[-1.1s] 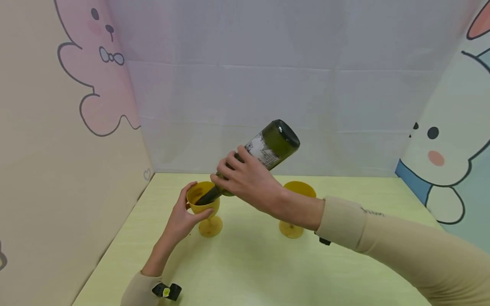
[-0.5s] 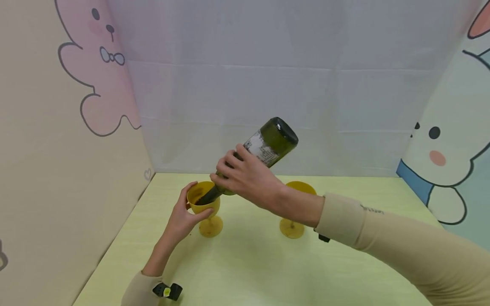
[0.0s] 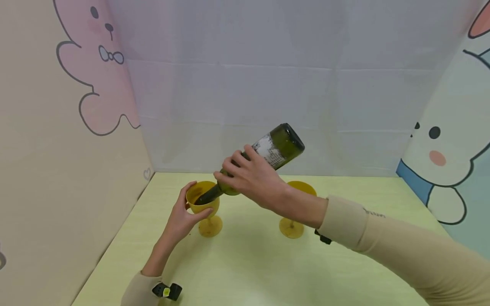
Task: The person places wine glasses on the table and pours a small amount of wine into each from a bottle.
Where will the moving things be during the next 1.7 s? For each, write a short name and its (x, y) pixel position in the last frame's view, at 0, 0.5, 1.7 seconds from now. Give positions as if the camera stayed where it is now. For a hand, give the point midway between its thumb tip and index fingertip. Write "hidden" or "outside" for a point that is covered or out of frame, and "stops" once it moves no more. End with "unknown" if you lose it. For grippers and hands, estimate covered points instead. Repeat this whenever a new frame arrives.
green wine bottle: (254, 162) (258, 167) (263, 177)
right hand: (231, 179) (235, 181) (241, 177)

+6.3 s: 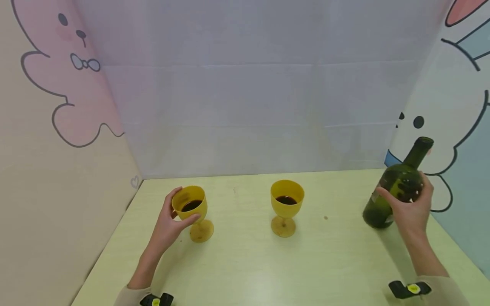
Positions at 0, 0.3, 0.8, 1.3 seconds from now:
right hand: (397, 180) (398, 183) (413, 183) (397, 184)

